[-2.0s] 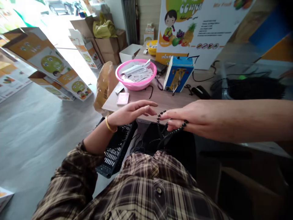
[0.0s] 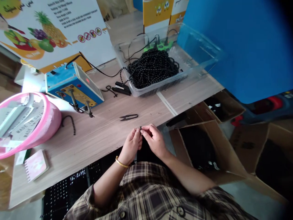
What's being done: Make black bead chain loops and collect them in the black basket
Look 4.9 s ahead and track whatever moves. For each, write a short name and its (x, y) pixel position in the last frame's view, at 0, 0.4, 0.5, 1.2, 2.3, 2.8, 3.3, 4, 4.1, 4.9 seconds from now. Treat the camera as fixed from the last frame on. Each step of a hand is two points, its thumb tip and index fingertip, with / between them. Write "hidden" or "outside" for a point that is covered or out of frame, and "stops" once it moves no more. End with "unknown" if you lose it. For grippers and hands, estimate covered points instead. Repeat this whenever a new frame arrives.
long black bead chain: (141, 129) (160, 131) (160, 131) (158, 130) (79, 174) (108, 155) (47, 186) (90, 117) (90, 115) (65, 154)
left hand: (142, 128)/(140, 135) (153, 140)/(151, 143) (151, 141)/(149, 145) (148, 142)/(146, 145) outside (8, 210)/(16, 204) (5, 204)/(15, 194) (88, 121)/(89, 119) (86, 119)/(88, 117) (67, 134)/(72, 131)
right hand: (143, 131)/(142, 131) (171, 121)/(171, 123) (174, 119)/(174, 122) (176, 115)/(175, 119) unknown

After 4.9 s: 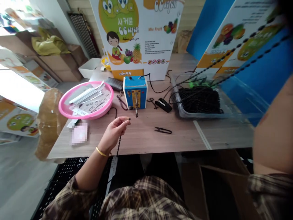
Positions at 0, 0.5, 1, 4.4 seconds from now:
long black bead chain: (120, 136) (146, 130) (160, 146) (113, 155)
left hand: (130, 122)/(129, 121) (146, 132)/(145, 126) (159, 149)/(163, 142) (96, 153)/(101, 149)

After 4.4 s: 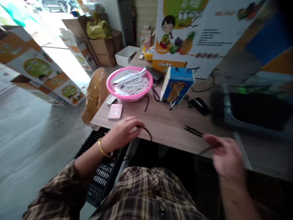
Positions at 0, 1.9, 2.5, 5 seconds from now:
long black bead chain: (150, 136) (188, 122) (202, 156) (130, 135)
left hand: (140, 128)/(142, 127) (190, 124)/(185, 124) (165, 153)/(161, 152) (92, 123)/(93, 124)

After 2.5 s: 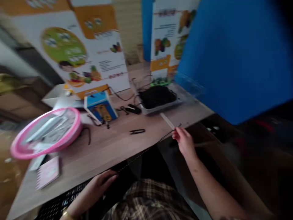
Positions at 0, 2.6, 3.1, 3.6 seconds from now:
long black bead chain: (146, 151) (88, 182) (94, 179) (89, 166)
left hand: (118, 175)/(120, 175) outside/(16, 219) outside/(16, 218) (73, 166)/(76, 162)

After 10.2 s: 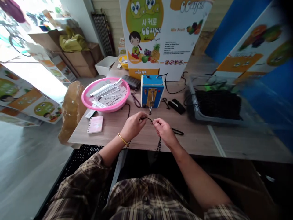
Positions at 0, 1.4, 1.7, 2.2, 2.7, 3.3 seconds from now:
long black bead chain: (150, 120) (139, 133) (170, 132) (165, 152) (184, 163) (178, 151)
left hand: (146, 120)/(147, 118) (151, 116)/(150, 115) (167, 129)/(163, 118) (162, 154)/(165, 147) (151, 164)/(152, 164) (154, 148)/(146, 148)
right hand: (152, 121)/(152, 125) outside (176, 132)/(170, 130) (168, 150)/(170, 149) unknown

